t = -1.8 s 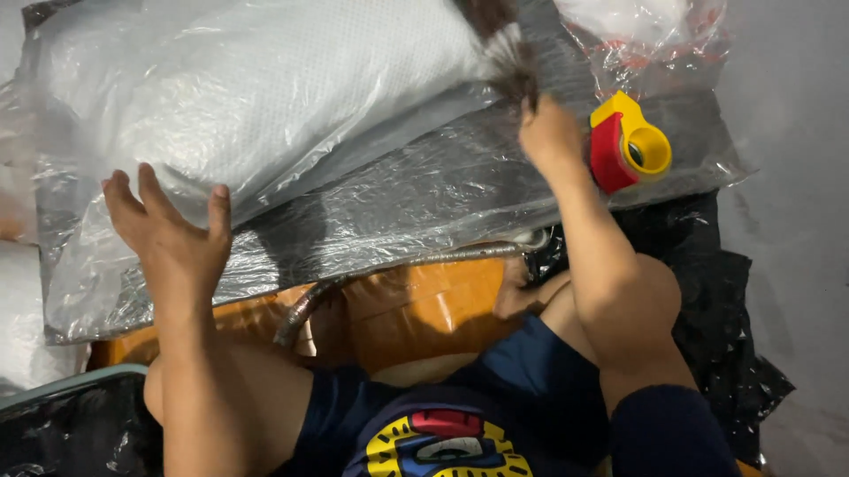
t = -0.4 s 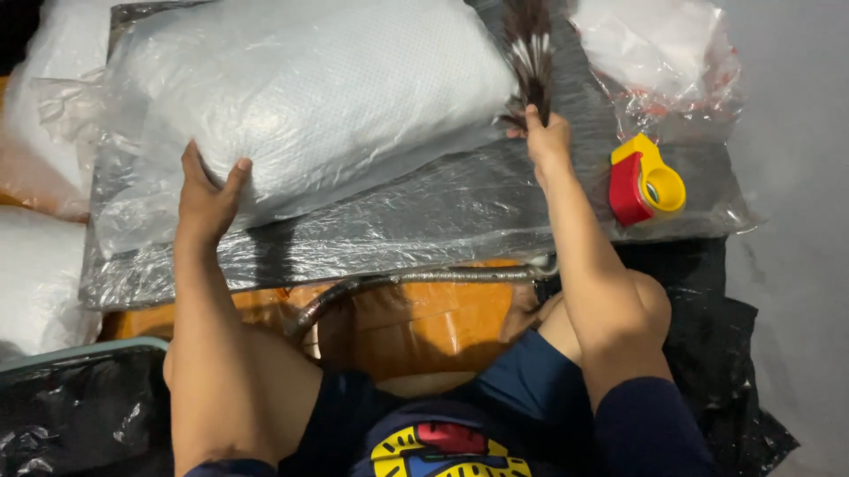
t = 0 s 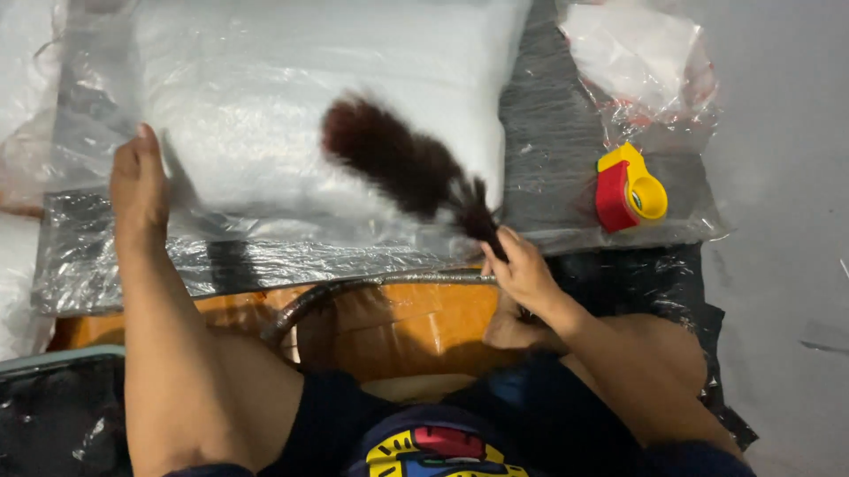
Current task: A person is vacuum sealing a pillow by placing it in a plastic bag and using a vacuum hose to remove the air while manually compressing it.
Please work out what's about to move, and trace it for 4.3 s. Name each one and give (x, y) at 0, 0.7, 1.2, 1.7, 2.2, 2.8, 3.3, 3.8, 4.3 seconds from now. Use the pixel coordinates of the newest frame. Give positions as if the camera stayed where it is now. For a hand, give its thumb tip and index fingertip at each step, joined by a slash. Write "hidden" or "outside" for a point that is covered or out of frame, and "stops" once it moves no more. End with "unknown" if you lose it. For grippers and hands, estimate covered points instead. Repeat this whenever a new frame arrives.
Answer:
white pillow in clear plastic bag: (312, 106) (309, 118) (300, 135) (302, 169) (308, 169) (286, 177) (245, 166) (255, 189) (257, 188)
brown feather duster: (411, 172) (536, 84) (453, 112) (531, 88) (517, 60) (441, 129) (315, 265) (313, 190) (402, 90)
left hand: (147, 133)/(151, 142) (125, 124)/(96, 134) (159, 145)/(129, 146) (192, 154)/(143, 155) (201, 151)/(145, 148) (257, 195)/(164, 145) (231, 293)/(195, 188) (214, 251)/(139, 190) (119, 200)/(71, 209)
right hand: (488, 244)/(486, 240) (542, 155)/(541, 167) (478, 217)/(488, 230) (557, 172)/(568, 192) (545, 127)/(549, 121) (502, 205)/(506, 222) (436, 301)/(431, 293) (429, 218)/(429, 205) (446, 170)/(454, 172)

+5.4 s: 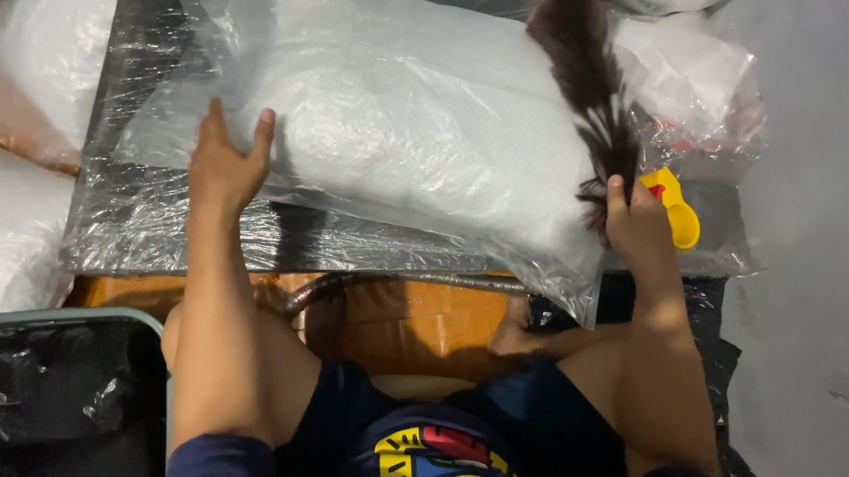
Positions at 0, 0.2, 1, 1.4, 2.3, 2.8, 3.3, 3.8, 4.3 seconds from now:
white pillow in clear plastic bag: (418, 133) (433, 130) (475, 124) (474, 122) (472, 137) (450, 152) (448, 148) (446, 150) (463, 139)
brown feather duster: (590, 95) (582, 109) (490, 107) (442, 131) (356, 135) (773, 156) (732, 222) (728, 231) (729, 230)
left hand: (281, 124)/(227, 111) (302, 141)/(264, 144) (418, 257)/(436, 229) (216, 136)/(201, 133) (314, 206)/(305, 206) (323, 201)/(312, 204) (326, 197)/(314, 203) (285, 167)/(267, 168) (337, 151)/(321, 138)
right hand: (618, 179)/(610, 208) (602, 193)/(590, 221) (523, 219)/(532, 223) (482, 257)/(495, 251) (458, 244)/(461, 220) (751, 204)/(746, 213) (695, 261)/(702, 268) (736, 271)/(754, 286) outside/(835, 453)

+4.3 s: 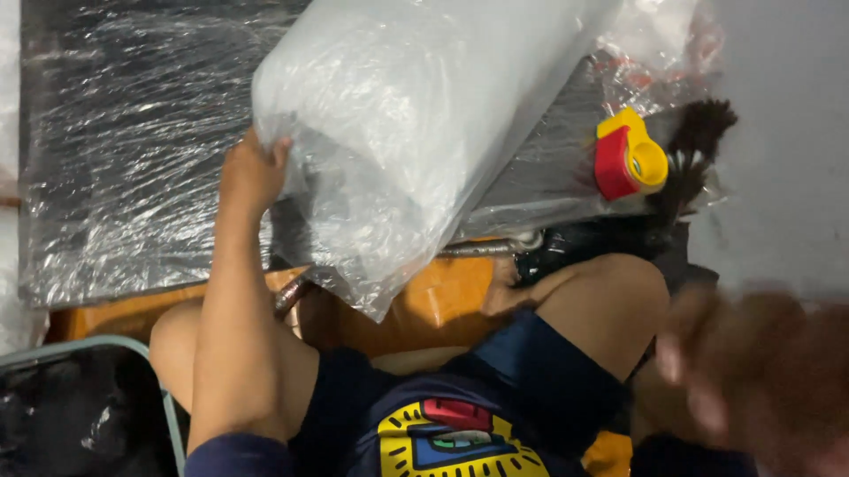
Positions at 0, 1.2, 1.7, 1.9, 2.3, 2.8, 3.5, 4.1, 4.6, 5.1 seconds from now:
white pillow in clear plastic bag: (411, 113) (427, 122) (404, 110) (404, 114) (402, 114) (389, 117) (390, 117) (386, 118) (387, 108) (392, 99)
vacuum hose with white nozzle: (471, 248) (471, 248) (471, 248) (471, 248) (471, 248) (471, 248) (499, 252) (520, 255) (476, 274) (422, 300)
left hand: (284, 146)/(266, 135) (332, 140)/(311, 146) (316, 151)/(301, 152) (312, 142)/(290, 147) (315, 152)/(284, 145) (320, 168)/(289, 175) (374, 238)/(368, 192) (323, 185)/(304, 179) (331, 230)/(325, 200) (339, 227)/(334, 197)
right hand: (763, 379)/(782, 338) (473, 152)/(499, 146) (470, 103)/(518, 63) (414, 238)/(411, 180) (408, 255)/(417, 196) (449, 253)/(456, 252) (457, 250)/(462, 243) (515, 252)/(548, 255) (492, 296)/(498, 275) (436, 344)/(439, 310)

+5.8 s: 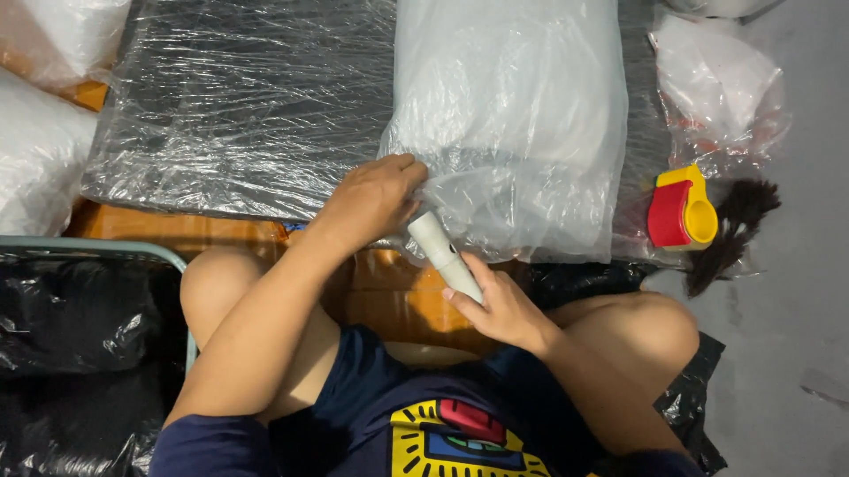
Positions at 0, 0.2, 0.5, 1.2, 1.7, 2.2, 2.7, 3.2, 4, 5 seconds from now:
white pillow in clear plastic bag: (508, 99) (507, 99) (510, 98) (509, 97) (507, 97) (508, 97) (511, 97) (511, 96) (511, 96) (516, 80)
vacuum hose with white nozzle: (447, 260) (450, 252) (466, 242) (455, 245) (464, 233) (459, 242) (483, 234) (478, 249) (466, 237) (458, 244)
left hand: (410, 207)/(417, 185) (410, 207)/(421, 184) (412, 208)/(417, 178) (413, 200)/(418, 182) (410, 202)/(422, 176) (415, 199)/(422, 176) (415, 202)/(394, 171) (403, 210)/(392, 192) (406, 213)/(404, 196) (416, 214)/(416, 197)
right hand: (449, 294)/(451, 261) (449, 288)/(454, 258) (463, 273)/(464, 251) (458, 276)/(459, 247) (459, 264)/(464, 245) (458, 271)/(458, 251) (468, 250)/(476, 268) (474, 272)/(471, 260) (457, 257)/(459, 252) (431, 237)/(455, 208)

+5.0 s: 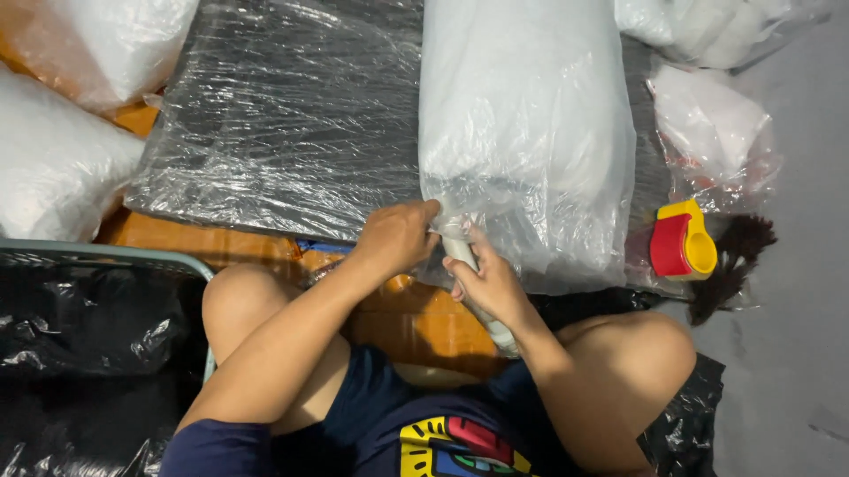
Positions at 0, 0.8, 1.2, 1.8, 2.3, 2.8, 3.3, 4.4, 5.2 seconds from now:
white pillow in clear plastic bag: (524, 119) (524, 120) (519, 117) (526, 131) (528, 129) (529, 129) (541, 139) (528, 144) (526, 147)
vacuum hose with white nozzle: (466, 269) (468, 266) (464, 261) (470, 266) (472, 267) (474, 291) (481, 299) (461, 271) (468, 287)
left hand: (428, 238)/(428, 223) (432, 237)/(435, 217) (444, 223)/(434, 205) (443, 215)/(444, 217) (443, 225)/(445, 205) (453, 250)/(451, 241) (461, 263)/(464, 251) (481, 252)/(458, 247) (486, 244)/(449, 239)
right hand: (443, 260)/(464, 234) (451, 260)/(476, 235) (448, 262)/(474, 240) (456, 256)/(484, 238) (457, 253)/(489, 236) (465, 261)/(495, 250) (472, 271)/(500, 248) (448, 273)/(460, 263) (469, 271)/(473, 263)

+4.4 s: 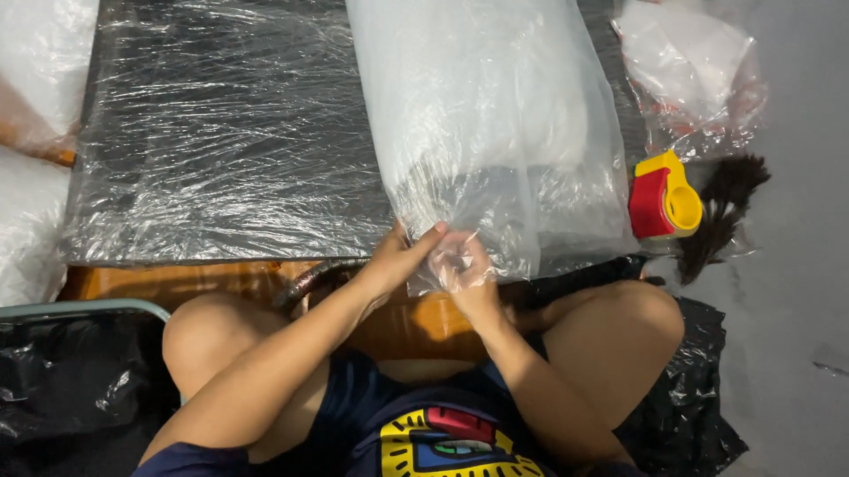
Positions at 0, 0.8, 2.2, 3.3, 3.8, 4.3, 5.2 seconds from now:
vacuum hose with white nozzle: (435, 252) (446, 267) (457, 290) (453, 288) (457, 288) (460, 289) (466, 283)
left hand: (448, 231)/(430, 228) (449, 224)/(418, 221) (457, 230)/(440, 235) (458, 232)/(442, 234) (455, 234)/(440, 231) (462, 227)/(442, 225) (469, 233)/(445, 223)
right hand: (424, 256)/(435, 243) (447, 250)/(454, 239) (502, 196)/(511, 172) (524, 186)/(545, 177) (492, 231)/(486, 244) (464, 240)/(469, 248) (517, 220)/(507, 229)

